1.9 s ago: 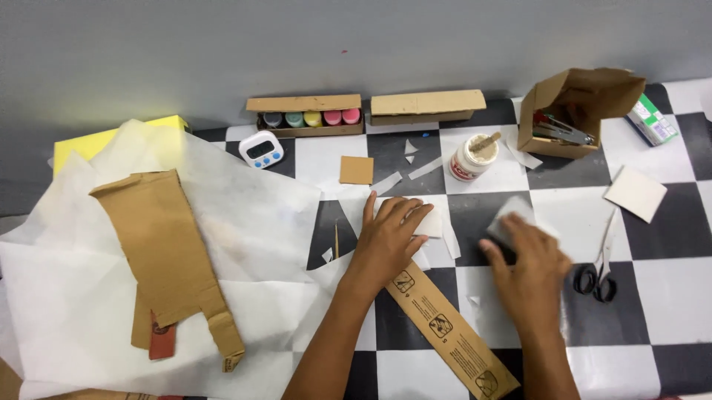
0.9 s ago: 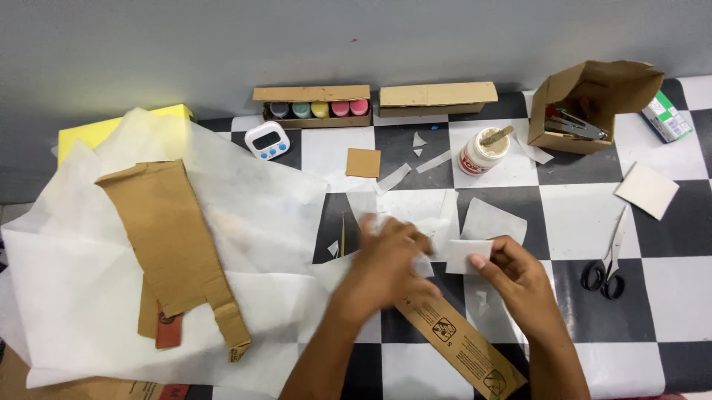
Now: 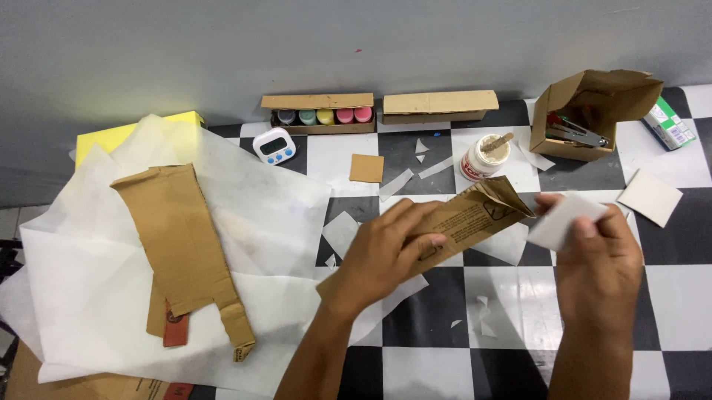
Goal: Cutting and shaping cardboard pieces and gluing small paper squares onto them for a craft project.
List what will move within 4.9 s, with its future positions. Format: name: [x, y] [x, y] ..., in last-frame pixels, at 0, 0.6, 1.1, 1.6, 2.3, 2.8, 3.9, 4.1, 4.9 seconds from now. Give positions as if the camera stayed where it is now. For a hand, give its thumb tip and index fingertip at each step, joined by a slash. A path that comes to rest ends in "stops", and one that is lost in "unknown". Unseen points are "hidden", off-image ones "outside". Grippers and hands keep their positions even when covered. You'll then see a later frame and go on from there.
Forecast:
long cardboard strip: [428, 239] [427, 185] [304, 148] [300, 146] [306, 133] [318, 144] [365, 176] [362, 178] [345, 180]
stiff white square: [565, 222] [510, 132] [417, 177] [400, 168] [392, 182] [407, 179] [430, 259] stops
black-handled scissors: [606, 260] [606, 260] [606, 260] [606, 260] [606, 260] [606, 260] [606, 260] [606, 271] [549, 304]
left hand: [440, 235]/[440, 205] [436, 231]/[417, 142] [331, 165]/[331, 133] [374, 174]/[372, 150] [370, 172]/[372, 155] [362, 173]/[367, 166] [391, 187]/[392, 175] [390, 187]/[386, 174] [389, 190]/[377, 177]
right hand: [581, 222]/[570, 214] [513, 132]/[536, 121] [430, 174]/[434, 182] [409, 167]/[414, 156] [398, 187]/[413, 168] [418, 182]/[430, 167] [575, 262]/[600, 254] [585, 286]/[610, 276] [551, 311]/[544, 284]

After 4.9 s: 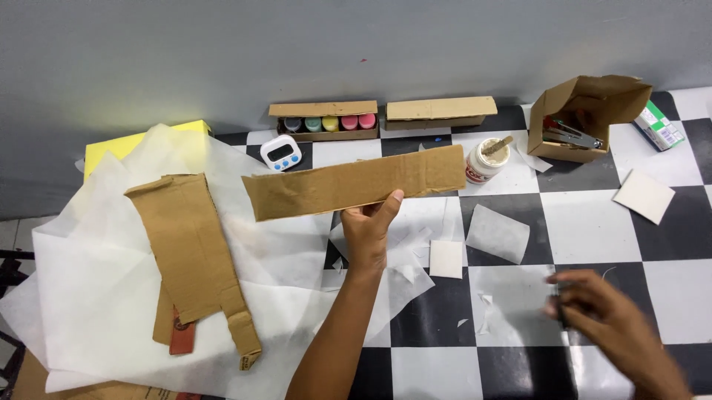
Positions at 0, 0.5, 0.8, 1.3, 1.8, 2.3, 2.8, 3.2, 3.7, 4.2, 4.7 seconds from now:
long cardboard strip: [356, 183] [374, 188] [382, 191] [384, 191] [381, 191] [390, 192] [408, 197] [415, 202] [418, 205] [390, 140] [458, 174]
black-handled scissors: [558, 300] [460, 263] [452, 245] [448, 238] [448, 232] [454, 231] [468, 230] [476, 233] [531, 228] [558, 255] [549, 264]
left hand: [399, 193]/[387, 181] [409, 200]/[401, 192] [420, 206]/[415, 202] [426, 208]/[404, 189] [425, 207]/[406, 190] [435, 210]/[419, 193] [445, 219]/[431, 204] [455, 224]/[443, 209] [475, 239]/[470, 224] [398, 206]/[408, 197] [419, 216]/[419, 197]
right hand: [558, 310]/[549, 284] [447, 300]/[437, 258] [435, 279]/[431, 231] [430, 269]/[431, 225] [428, 266]/[432, 225] [434, 265]/[443, 227] [441, 264]/[452, 227] [449, 260]/[462, 224] [496, 245]/[506, 223] [545, 276]/[559, 254] [452, 274]/[448, 239]

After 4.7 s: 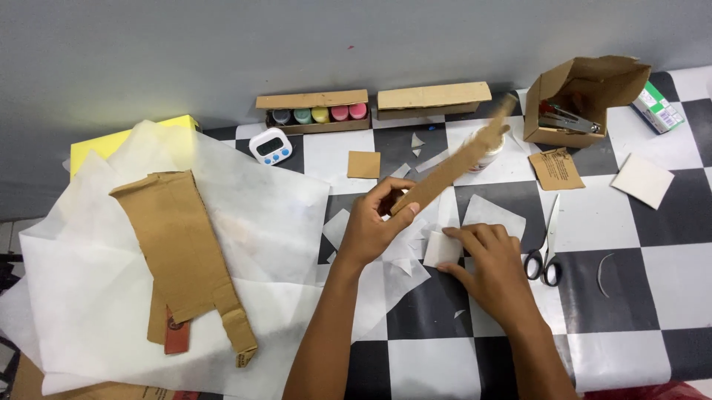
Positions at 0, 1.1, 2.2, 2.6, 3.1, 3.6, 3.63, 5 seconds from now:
long cardboard strip: [454, 164] [504, 220] [485, 206] [431, 161] [424, 159] [438, 160] [439, 160] [453, 169]
stiff white square: [443, 249] [420, 216] [411, 205] [360, 185] [355, 187] [364, 189] [366, 188] [379, 195]
black-handled scissors: [547, 249] [547, 249] [547, 249] [547, 252] [557, 259] [514, 266] [506, 272] [419, 238]
left hand: [415, 209]/[414, 190] [415, 201]/[435, 197] [405, 194]/[416, 192] [356, 181]/[360, 169] [353, 183]/[355, 172] [361, 185]/[362, 171] [362, 185]/[363, 170] [378, 192]/[383, 177]
right hand: [450, 266]/[445, 231] [417, 235]/[425, 219] [432, 244]/[456, 217] [537, 282]/[545, 272] [547, 277]/[562, 267] [505, 296]/[504, 255] [496, 302]/[491, 258] [415, 270]/[415, 230]

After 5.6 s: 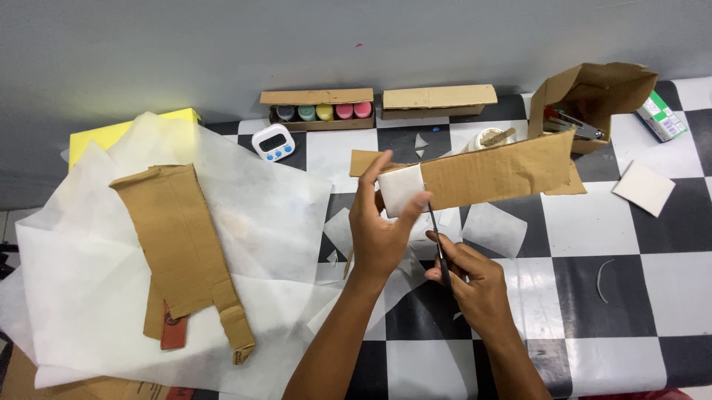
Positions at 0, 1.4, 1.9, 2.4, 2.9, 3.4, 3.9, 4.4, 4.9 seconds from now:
long cardboard strip: [478, 174] [518, 177] [429, 168] [424, 164] [421, 165] [428, 168] [434, 170] [442, 175] [439, 181]
stiff white square: [402, 190] hidden [616, 171] stops
black-handled scissors: [438, 241] [463, 248] [412, 231] [407, 233] [404, 232] [408, 231] [410, 228] [415, 225] [417, 225]
left hand: [426, 195]/[388, 156] [459, 240]/[464, 253] [380, 185]/[383, 198] [380, 186]/[384, 201] [378, 187]/[382, 200] [384, 192]/[386, 203] [389, 193]/[391, 205] [395, 196]/[397, 209] [401, 199]/[401, 211]
right hand: [423, 273]/[430, 230] [441, 288]/[453, 239] [404, 262]/[404, 225] [402, 266]/[401, 229] [398, 267]/[397, 229] [401, 266]/[402, 229] [404, 260]/[404, 226] [406, 256]/[411, 221] [408, 255]/[413, 221]

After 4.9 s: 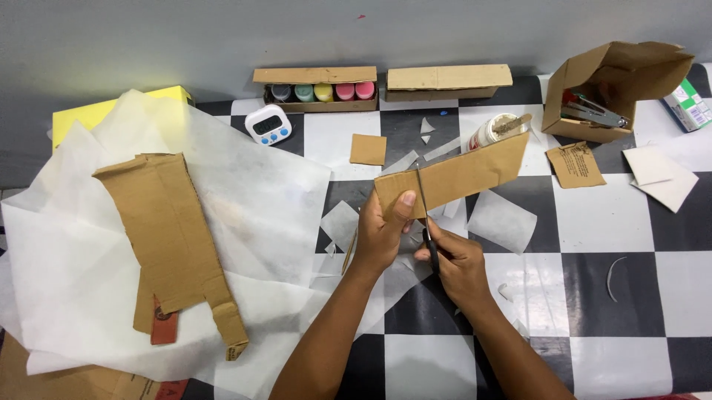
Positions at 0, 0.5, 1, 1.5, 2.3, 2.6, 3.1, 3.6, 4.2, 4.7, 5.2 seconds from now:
long cardboard strip: [456, 178] [479, 183] stops
black-handled scissors: [426, 221] [424, 223] [451, 257] [470, 264] [457, 275] stops
translucent white paper square: [502, 221] [502, 221] [502, 221] [502, 221] [479, 231] [424, 208] [407, 185] [418, 186] [399, 187] stops
small cardboard square with printed back: hidden [393, 198] [369, 171] [361, 179] [360, 173] [394, 191] [405, 187] [416, 188] [398, 185] [402, 186] [409, 181]
left hand: [409, 192]/[408, 204] [402, 194]/[401, 206] [367, 173]/[379, 155] [334, 166]/[379, 156] [351, 172]/[366, 151] [374, 178]/[408, 177] [403, 188]/[411, 188] [406, 197]/[411, 161] [394, 186]/[401, 171] [401, 183]/[408, 182] [386, 176]/[404, 188]
right hand: [414, 249]/[420, 214] [416, 247]/[421, 218] [445, 273]/[456, 238] [474, 286]/[486, 270] [479, 248]/[498, 230] [431, 207]/[435, 190] [421, 184]/[441, 155] [423, 188]/[431, 184] [417, 188]/[430, 166] [415, 193]/[427, 182] [420, 190]/[433, 165]

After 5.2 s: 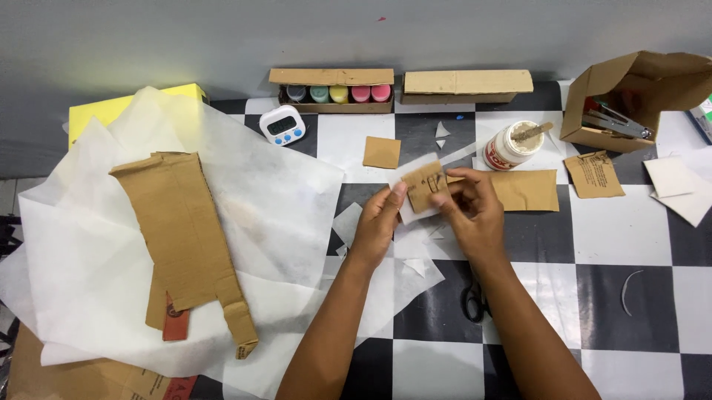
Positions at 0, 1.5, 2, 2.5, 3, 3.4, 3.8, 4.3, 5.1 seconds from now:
small cardboard square with printed back: [426, 187] [401, 183] [402, 183] [406, 179] [409, 182] stops
wooden glue applicator stick: [533, 131] [535, 134] [534, 137] [526, 134] [528, 139] [557, 133] [575, 129] [437, 167] [433, 165]
left hand: [403, 181]/[420, 193] [396, 183]/[404, 175] [386, 183]/[412, 176] [386, 185]/[415, 172] [389, 185]/[424, 181] [387, 185]/[413, 173] [405, 198]/[416, 176] [402, 192]/[415, 177] [400, 191]/[420, 177]
right hand: [436, 196]/[450, 171] [539, 129]/[568, 104] [529, 133]/[541, 131] [535, 129]/[537, 126] [531, 134]/[531, 133] [586, 122]/[588, 121] [629, 139]/[638, 132] [476, 170]/[476, 166] [473, 166]/[466, 157]

